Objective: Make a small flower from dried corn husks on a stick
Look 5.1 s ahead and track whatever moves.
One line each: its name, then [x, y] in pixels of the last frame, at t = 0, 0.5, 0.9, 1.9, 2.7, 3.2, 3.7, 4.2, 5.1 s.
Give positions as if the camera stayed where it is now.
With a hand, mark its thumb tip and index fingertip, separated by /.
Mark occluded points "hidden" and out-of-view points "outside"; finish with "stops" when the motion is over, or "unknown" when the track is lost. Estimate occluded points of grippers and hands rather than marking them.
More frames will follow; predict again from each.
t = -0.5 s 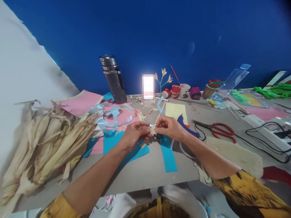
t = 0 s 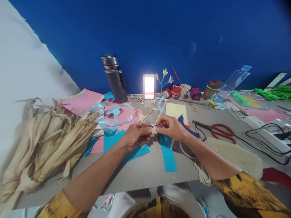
blue hot glue gun: [185, 125] [185, 125] [185, 125] [185, 125] [185, 125] [183, 125] [184, 123] [201, 114] [173, 126]
small corn husk flower piece: [154, 130] [150, 123] [152, 123] [150, 118] [144, 116] [142, 113] [146, 106] [153, 108] [153, 116]
small corn husk petal: hidden [153, 124] [154, 124] [156, 124] [157, 131] [161, 130] stops
left hand: [152, 131]/[150, 126] [150, 125]/[144, 122] [153, 126]/[147, 124] [150, 122]/[148, 126] [147, 121]/[146, 124] [145, 119]/[144, 121] [148, 110]/[145, 113] [154, 112]/[151, 115] [153, 119]/[153, 119]
right hand: [156, 131]/[158, 126] [153, 127]/[153, 123] [152, 126]/[154, 127] [155, 123]/[155, 123] [160, 132]/[158, 135] [185, 133]/[186, 129] [184, 128]/[185, 126] [199, 128]/[195, 125] [171, 139]/[172, 136]

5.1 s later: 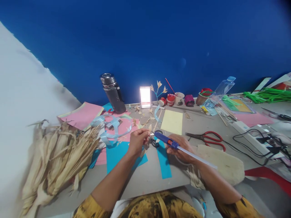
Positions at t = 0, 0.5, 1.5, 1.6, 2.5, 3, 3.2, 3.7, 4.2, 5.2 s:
blue hot glue gun: [167, 140] [163, 139] [166, 140] [166, 141] [176, 135] [176, 143] stops
small corn husk flower piece: [150, 128] [151, 129] [150, 130] [150, 130] [144, 125] [147, 128] [149, 130] [152, 133] stops
small corn husk petal: [158, 141] [158, 141] [158, 141] [158, 141] [158, 141] [156, 139] [155, 133] stops
left hand: [150, 132]/[150, 131] [151, 134]/[151, 134] [150, 133]/[149, 135] [151, 132]/[149, 136] [146, 130]/[144, 130] [149, 131]/[147, 134] [150, 132]/[149, 135] [152, 136]/[151, 137] [153, 136]/[152, 139] [154, 138]/[152, 140]
right hand: [166, 151]/[167, 146] [165, 149]/[167, 147] [165, 148]/[170, 147] [166, 149]/[171, 147] [166, 141]/[165, 139] [159, 136]/[157, 138] [159, 135]/[156, 132] [157, 134]/[153, 126] [158, 133]/[155, 125] [158, 132]/[156, 124]

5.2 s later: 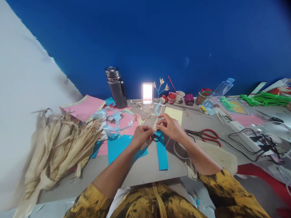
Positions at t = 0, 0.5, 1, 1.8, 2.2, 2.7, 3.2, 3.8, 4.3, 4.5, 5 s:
small corn husk flower piece: [155, 128] [155, 125] [155, 125] [158, 126] [159, 124] [158, 123] [155, 123] [166, 116] [209, 95] [176, 113] [152, 119]
left hand: [155, 131]/[153, 134] [155, 129]/[153, 131] [155, 128]/[154, 129] [158, 130]/[156, 129] [152, 125]/[149, 130] [149, 123]/[149, 126] [154, 125]/[148, 121] [151, 123]/[147, 126] [121, 120]/[126, 122] [128, 139]/[128, 138] [141, 141]/[140, 147]
right hand: [159, 126]/[158, 119] [155, 126]/[158, 130] [156, 126]/[159, 129] [158, 124]/[161, 128] [161, 123]/[163, 126] [161, 123]/[159, 127] [159, 125]/[158, 124] [169, 118]/[170, 115] [211, 98]/[217, 96] [178, 112]/[180, 109] [155, 120]/[156, 118]

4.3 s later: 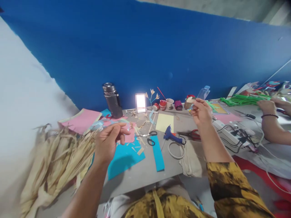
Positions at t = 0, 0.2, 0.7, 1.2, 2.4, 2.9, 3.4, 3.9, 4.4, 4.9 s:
small corn husk flower piece: [190, 101] [166, 118] [147, 125] [148, 123] [157, 117] [159, 117] [159, 118] [154, 122] [152, 127] [141, 121]
left hand: [120, 127]/[124, 129] [127, 144]/[126, 144] [138, 146]/[138, 153] [140, 152]/[140, 154] [141, 146]/[141, 144] [143, 123]/[144, 126] [146, 120]/[146, 121] [148, 123]/[145, 125] [151, 130]/[148, 131] [139, 123]/[137, 125]
right hand: [191, 103]/[195, 101] [167, 117]/[169, 114] [149, 126]/[150, 124] [150, 125]/[151, 123] [160, 113]/[158, 116] [161, 113]/[161, 116] [160, 116]/[160, 119] [156, 121]/[156, 120] [154, 121]/[154, 122] [160, 119]/[161, 118]

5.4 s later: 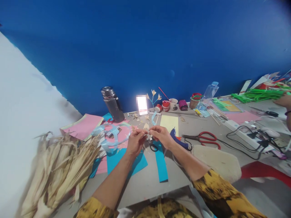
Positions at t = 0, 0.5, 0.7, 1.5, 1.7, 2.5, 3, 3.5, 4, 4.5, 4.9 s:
small corn husk flower piece: [146, 128] [138, 130] [138, 131] [150, 137] [151, 137] [153, 134] [146, 142] [148, 135] [149, 135] [149, 137] [139, 133]
short rectangular corn husk strip: [129, 168] [129, 168] [129, 168] [129, 168] [129, 168] [129, 168] [129, 172] [137, 151] [146, 141] [147, 143] [144, 147]
left hand: [146, 132]/[144, 134] [139, 128]/[137, 130] [137, 128]/[135, 129] [150, 140]/[151, 140] [151, 136]/[149, 136] [129, 144]/[130, 147] [128, 170]/[128, 173] [140, 146]/[137, 149] [146, 143]/[145, 141] [147, 140]/[144, 142] [139, 135]/[137, 137]
right hand: [150, 131]/[150, 132] [152, 133]/[150, 134] [153, 132]/[152, 133] [150, 139]/[150, 139] [151, 133]/[153, 135] [153, 132]/[156, 133] [147, 142]/[148, 143] [150, 137]/[151, 138] [152, 138]/[154, 138] [151, 135]/[153, 136] [146, 148]/[146, 146]

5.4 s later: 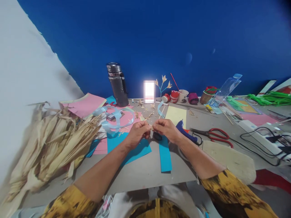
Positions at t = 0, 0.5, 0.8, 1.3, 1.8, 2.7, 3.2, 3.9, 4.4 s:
left hand: [152, 128]/[147, 131] [154, 126]/[152, 128] [154, 127]/[147, 130] [151, 123]/[147, 127] [152, 126]/[147, 131] [155, 128]/[150, 132] [153, 127]/[151, 132] [153, 129]/[149, 134] [153, 130]/[152, 134]
right hand: [152, 125]/[154, 130] [153, 123]/[156, 128] [153, 123]/[156, 128] [157, 122]/[153, 120] [154, 122]/[156, 129] [152, 125]/[154, 131] stops

